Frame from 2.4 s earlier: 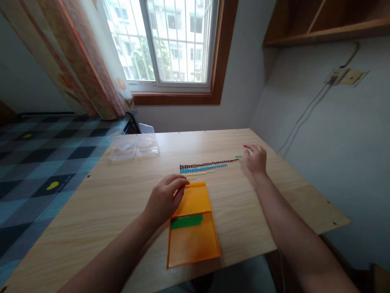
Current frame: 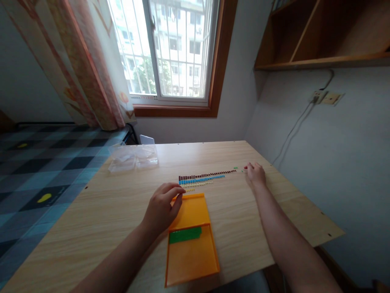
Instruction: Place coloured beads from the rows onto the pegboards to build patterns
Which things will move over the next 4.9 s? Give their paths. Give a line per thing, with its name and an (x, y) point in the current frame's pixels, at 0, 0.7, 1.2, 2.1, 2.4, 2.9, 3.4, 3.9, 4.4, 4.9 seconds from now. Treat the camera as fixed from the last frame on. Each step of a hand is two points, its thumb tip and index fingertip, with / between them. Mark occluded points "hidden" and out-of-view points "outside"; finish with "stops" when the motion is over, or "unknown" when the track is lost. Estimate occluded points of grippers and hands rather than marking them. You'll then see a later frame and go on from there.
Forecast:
small green bead: (243, 171) (217, 175) (196, 201) (195, 204) (195, 204) (194, 204) (195, 204) hidden hidden hidden
left hand: (179, 195)/(184, 194) (189, 201)/(193, 197) (195, 207)/(198, 203) (193, 207)/(195, 208) (193, 206)/(194, 208) (192, 205)/(193, 208) (192, 206)/(193, 209) (201, 240)/(203, 243) (201, 242)/(199, 244) (199, 248)/(204, 250)
right hand: (247, 165)/(245, 169) (217, 175)/(216, 176) (195, 206)/(195, 207) (195, 208)/(196, 207) (194, 208)/(196, 206) (193, 206)/(196, 206) (195, 204)/(197, 204) (206, 182)/(208, 183) stops

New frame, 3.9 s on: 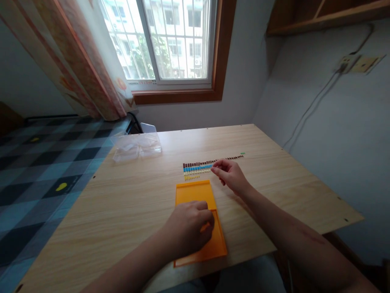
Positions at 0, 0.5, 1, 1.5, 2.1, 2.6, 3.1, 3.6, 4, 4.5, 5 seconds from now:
left hand: (207, 224)/(209, 228) (208, 226)/(205, 228) (205, 232)/(210, 234) (204, 227)/(202, 231) (204, 226)/(200, 229) (203, 221)/(202, 224) (195, 194)/(197, 196) (190, 188)/(195, 186) stops
right hand: (210, 168)/(213, 169) (211, 169)/(212, 169) (211, 170)/(212, 171) (212, 172)/(211, 172) (212, 172)/(212, 172) (213, 172)/(213, 173) (253, 141)/(252, 141) (245, 147)/(247, 146) (245, 147)/(246, 144) (241, 152)/(241, 151) (241, 153)/(241, 152)

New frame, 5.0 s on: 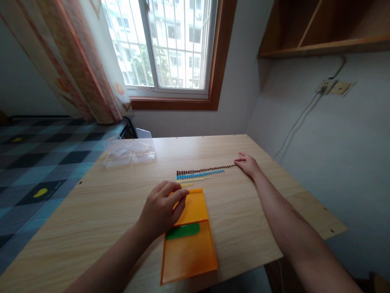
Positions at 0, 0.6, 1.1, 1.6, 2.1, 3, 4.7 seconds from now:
small green bead: hidden (237, 163) (229, 171) (200, 250) (205, 242) (202, 234) hidden
small green bead: hidden hidden hidden hidden (200, 251) (200, 251) (202, 232)
left hand: (184, 195)/(188, 194) (183, 196)/(188, 195) (189, 204)/(189, 205) (191, 218)/(193, 214) (197, 232)/(202, 217) (186, 217)/(194, 217) (190, 226)/(193, 223)
right hand: (235, 162)/(235, 161) (236, 159)/(237, 159) (231, 174)/(231, 175) (203, 249)/(201, 256) (212, 248)/(207, 253) (206, 237)/(202, 239) (208, 234)/(205, 238)

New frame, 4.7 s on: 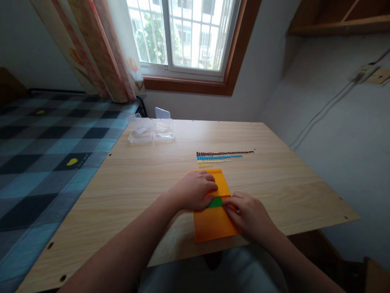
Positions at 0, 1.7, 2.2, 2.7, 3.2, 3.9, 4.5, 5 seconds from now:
small green bead: (255, 149) (255, 149) (255, 149) (255, 149) (255, 149) (254, 147) (258, 144) (241, 173)
left hand: (212, 198)/(214, 196) (212, 197)/(215, 195) (213, 197)/(216, 195) (207, 176)/(212, 174) (181, 154)/(182, 151) (181, 153)/(181, 151) (187, 157)/(191, 156) (201, 167)/(205, 169)
right hand: (228, 207)/(224, 210) (228, 207)/(225, 211) (227, 206)/(224, 210) (263, 156)/(259, 153) (257, 144)/(259, 143) (252, 148)/(251, 148) (251, 146)/(250, 148) (220, 223)/(229, 226)

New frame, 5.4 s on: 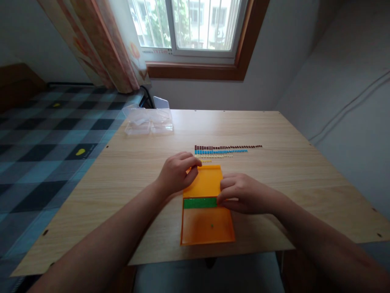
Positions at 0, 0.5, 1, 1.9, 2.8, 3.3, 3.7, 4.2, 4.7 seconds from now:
small green bead: (212, 227) (212, 227) (212, 227) (212, 227) (212, 227) (212, 227) (223, 208) (240, 178) hidden
left hand: (196, 166)/(201, 169) (206, 182)/(204, 187) (205, 199)/(194, 198) (202, 199)/(209, 192) stops
right hand: (220, 204)/(221, 208) (219, 217)/(225, 222) (229, 219)/(227, 224) (227, 205)/(226, 211) (225, 205)/(228, 212) (227, 214)/(228, 220) (215, 224)/(225, 230) (239, 177)/(237, 181) (226, 216)/(227, 226)

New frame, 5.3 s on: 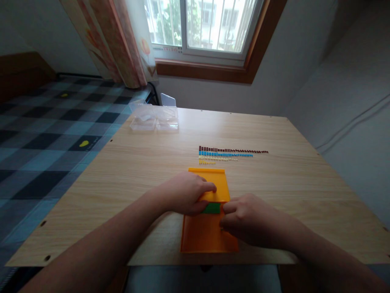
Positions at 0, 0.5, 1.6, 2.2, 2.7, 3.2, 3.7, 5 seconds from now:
left hand: (204, 203)/(211, 196) (204, 203)/(211, 197) (209, 207)/(211, 200) (214, 212)/(212, 213) (214, 212)/(212, 215) (213, 216)/(206, 219) (214, 221)/(207, 222) (216, 223)/(214, 221)
right hand: (234, 222)/(233, 233) (234, 229)/(240, 238) (229, 210)/(230, 218) (232, 211)/(231, 219) (232, 213)/(233, 221) (232, 211)/(233, 220) (230, 210)/(233, 218) (229, 210)/(230, 217)

